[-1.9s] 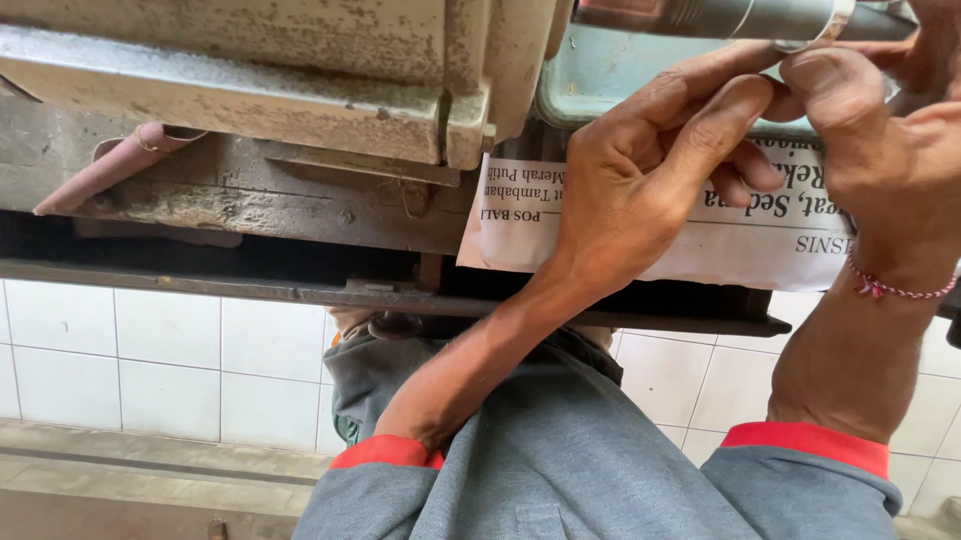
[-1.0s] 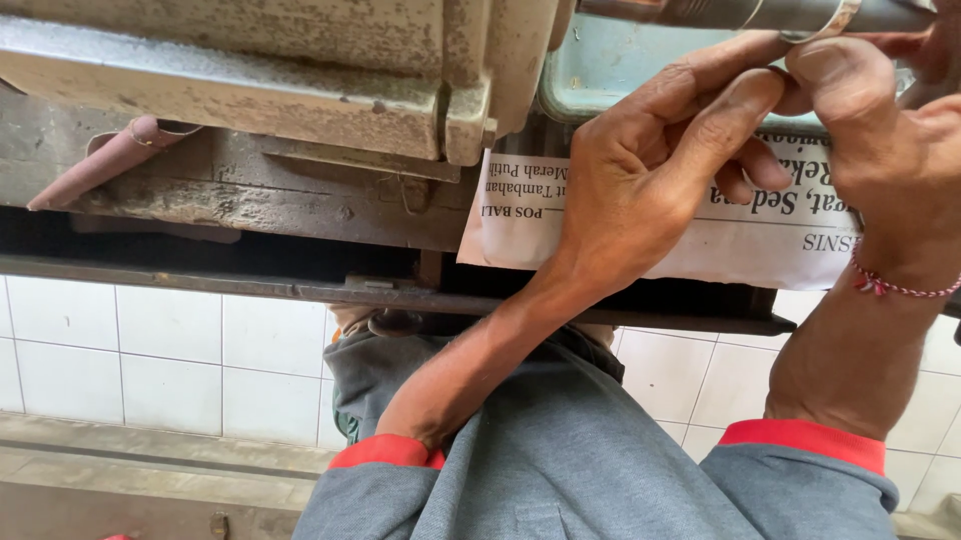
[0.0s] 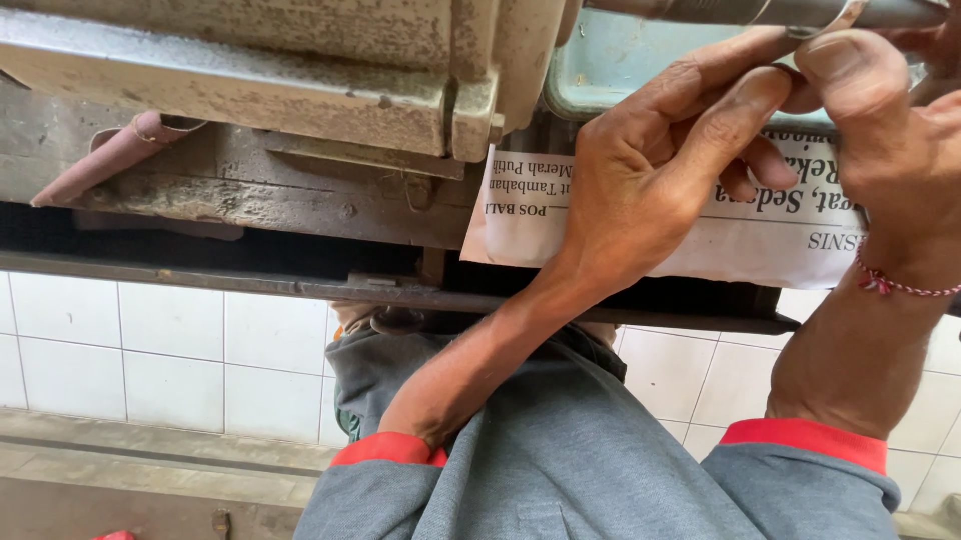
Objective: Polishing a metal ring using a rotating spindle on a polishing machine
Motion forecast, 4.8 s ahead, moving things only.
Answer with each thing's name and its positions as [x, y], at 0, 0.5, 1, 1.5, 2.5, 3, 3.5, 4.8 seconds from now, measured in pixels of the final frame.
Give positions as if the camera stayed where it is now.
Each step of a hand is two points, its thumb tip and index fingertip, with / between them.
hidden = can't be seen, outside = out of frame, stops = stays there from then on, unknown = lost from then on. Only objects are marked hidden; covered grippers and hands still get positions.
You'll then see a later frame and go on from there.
left hand: [764, 88]/[791, 38] [764, 88]/[787, 34] [760, 87]/[784, 36] [758, 92]/[784, 33] [758, 96]/[776, 30] [758, 101]/[775, 29] [762, 106]/[775, 33] [760, 101]/[774, 23]
right hand: [835, 30]/[812, 71] [834, 29]/[796, 75] [832, 29]/[829, 56] [825, 23]/[811, 89] [828, 22]/[810, 64] [832, 29]/[801, 76] [829, 28]/[811, 57] [831, 25]/[867, 23]

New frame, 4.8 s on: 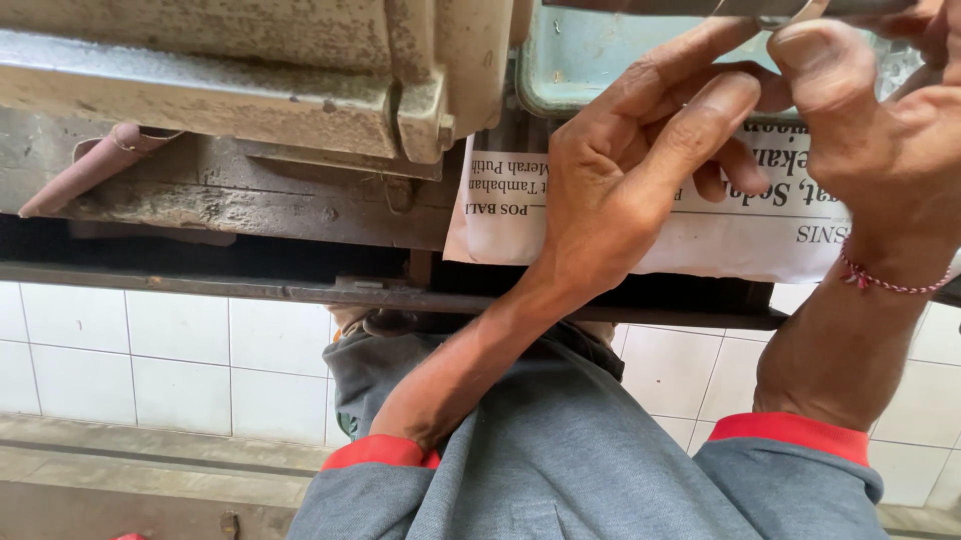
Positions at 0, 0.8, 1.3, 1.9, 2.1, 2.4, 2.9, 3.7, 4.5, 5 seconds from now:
silver metal ring: [806, 10] [804, 11] [808, 10] [804, 12] [803, 11] [806, 5] outside stops
left hand: [733, 96]/[747, 16] [738, 87]/[755, 23] [741, 86]/[761, 20] [740, 90]/[756, 26] [738, 90]/[752, 20] [741, 85]/[756, 17] [746, 79]/[767, 11] [744, 75]/[757, 16] [744, 80]/[761, 18] [752, 73]/[765, 26]
right hand: [810, 16]/[847, 13] [808, 20]/[848, 24] [811, 8]/[815, 44] [804, 22]/[838, 17] [802, 20]/[843, 13] [803, 9]/[843, 5] [813, 2]/outside outside outside [822, 14]/outside

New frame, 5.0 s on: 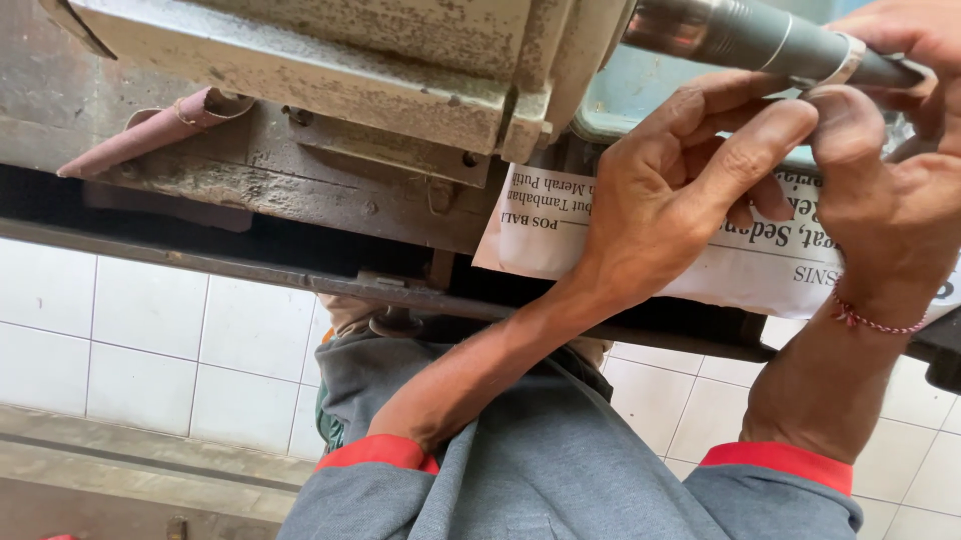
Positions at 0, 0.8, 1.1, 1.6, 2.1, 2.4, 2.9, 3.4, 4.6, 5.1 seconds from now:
left hand: [787, 127]/[795, 90] [800, 118]/[806, 93] [797, 118]/[807, 94] [802, 116]/[808, 94] [808, 117]/[813, 96] [804, 117]/[801, 93] [809, 119]/[803, 92] [804, 124]/[804, 96] [806, 126]/[808, 96] [810, 123]/[816, 98]
right hand: [839, 86]/[850, 49] [841, 84]/[848, 49] [839, 86]/[847, 47] [847, 89]/[861, 43] [850, 87]/[875, 48] [845, 81]/[877, 55] [848, 83]/[879, 50] [850, 86]/[873, 51] [848, 87]/[880, 51] [849, 86]/[864, 67]

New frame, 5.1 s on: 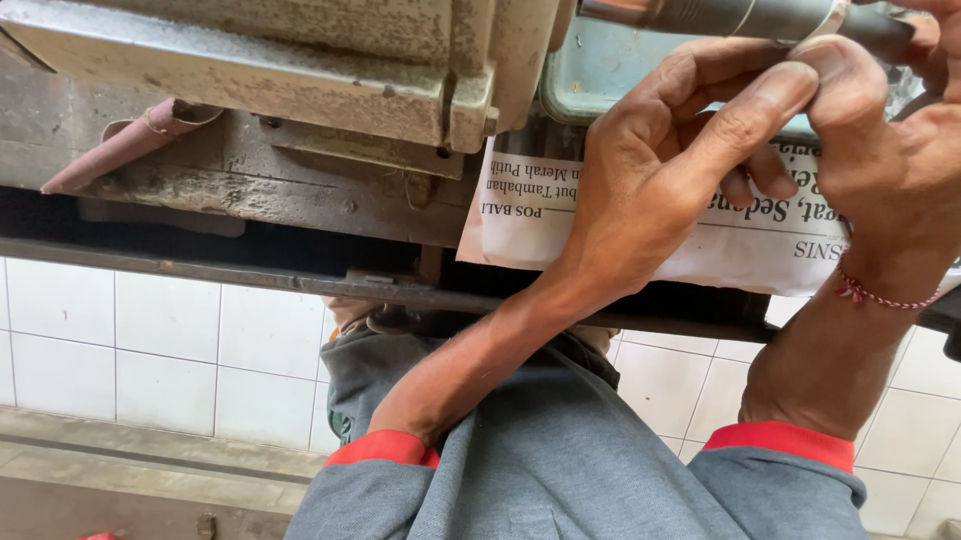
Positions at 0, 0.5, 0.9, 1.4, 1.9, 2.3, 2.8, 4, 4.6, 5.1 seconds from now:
silver metal ring: [827, 21] [830, 25] [826, 28] [825, 26] [832, 26] [958, 51] [894, 133] [893, 138] [865, 170] [922, 149]
left hand: [787, 88]/[799, 60] [784, 96]/[797, 60] [786, 94]/[799, 61] [787, 93]/[799, 65] [788, 97]/[803, 67] [818, 148]/[848, 106] [855, 170]/[880, 91] [822, 197]/[900, 152] [826, 232]/[880, 185] [868, 198]/[933, 158]
right hand: [841, 45]/[858, 23] [839, 49]/[887, 9] [843, 52]/[854, 45] [851, 48]/[864, 37] [845, 52]/[878, 30] [951, 68]/outside [856, 125]/[940, 97] [907, 184]/[906, 127] [905, 199]/[874, 147] [939, 176]/[905, 138]

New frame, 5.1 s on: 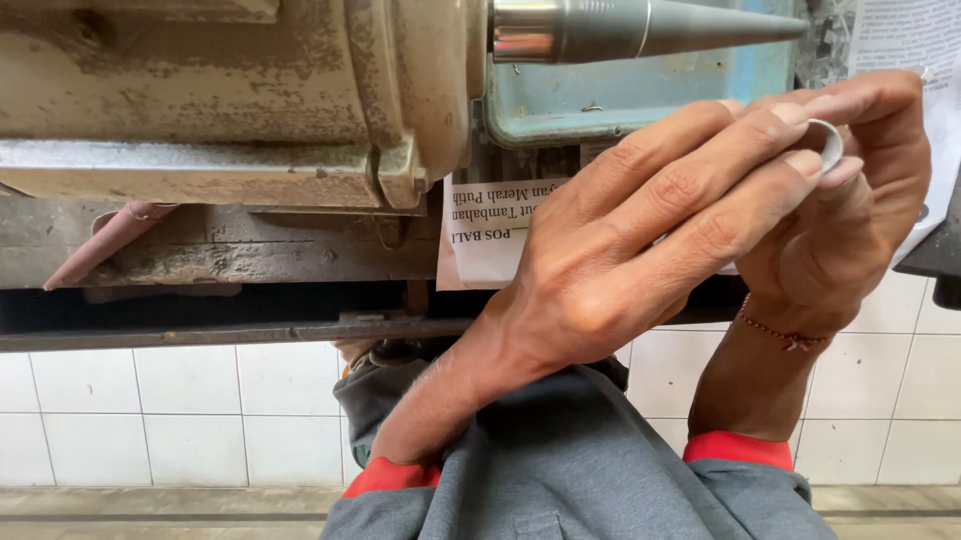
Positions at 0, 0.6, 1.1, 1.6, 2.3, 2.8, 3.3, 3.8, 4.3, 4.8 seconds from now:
silver metal ring: [815, 147] [823, 78] [844, 74] [825, 45] [754, 38] [741, 35] [718, 31] [658, 27] [736, 28] [738, 28]
left hand: [762, 207]/[807, 166] [721, 139]/[736, 93] [714, 120]/[732, 94] [695, 102]/[718, 78] [677, 97]/[690, 79] [673, 101]/[686, 82] [661, 92]/[673, 57] [623, 89]/[627, 49] [693, 90]/[698, 48] [692, 87]/[697, 44]
right hand: [842, 165]/[816, 127] [857, 108]/[844, 34] [848, 96]/[876, 43] [800, 53]/[847, 11] [720, 56]/[773, 5] [711, 51]/[763, 5] [689, 39]/outside [649, 33]/outside [709, 34]/outside [714, 31]/outside

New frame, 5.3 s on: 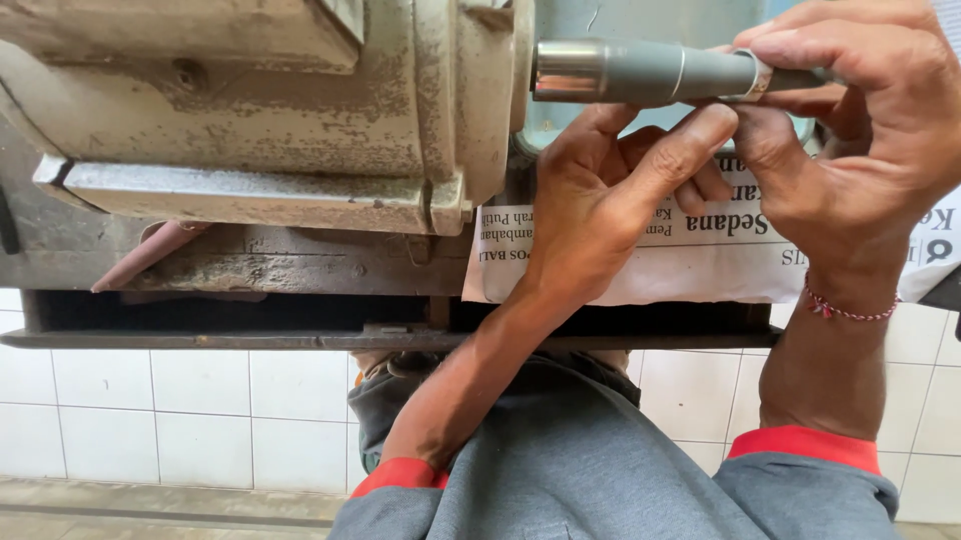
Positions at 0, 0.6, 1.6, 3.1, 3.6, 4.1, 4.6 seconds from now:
left hand: [719, 121]/[727, 98] [719, 126]/[732, 79] [716, 127]/[729, 94] [707, 132]/[714, 100] [709, 130]/[720, 98] [705, 132]/[710, 102] [708, 131]/[716, 95]
right hand: [745, 82]/[793, 49] [741, 89]/[780, 44] [740, 84]/[771, 48] [744, 80]/[757, 46] [740, 78]/[755, 50] [745, 79]/[770, 52] [743, 79]/[803, 50]

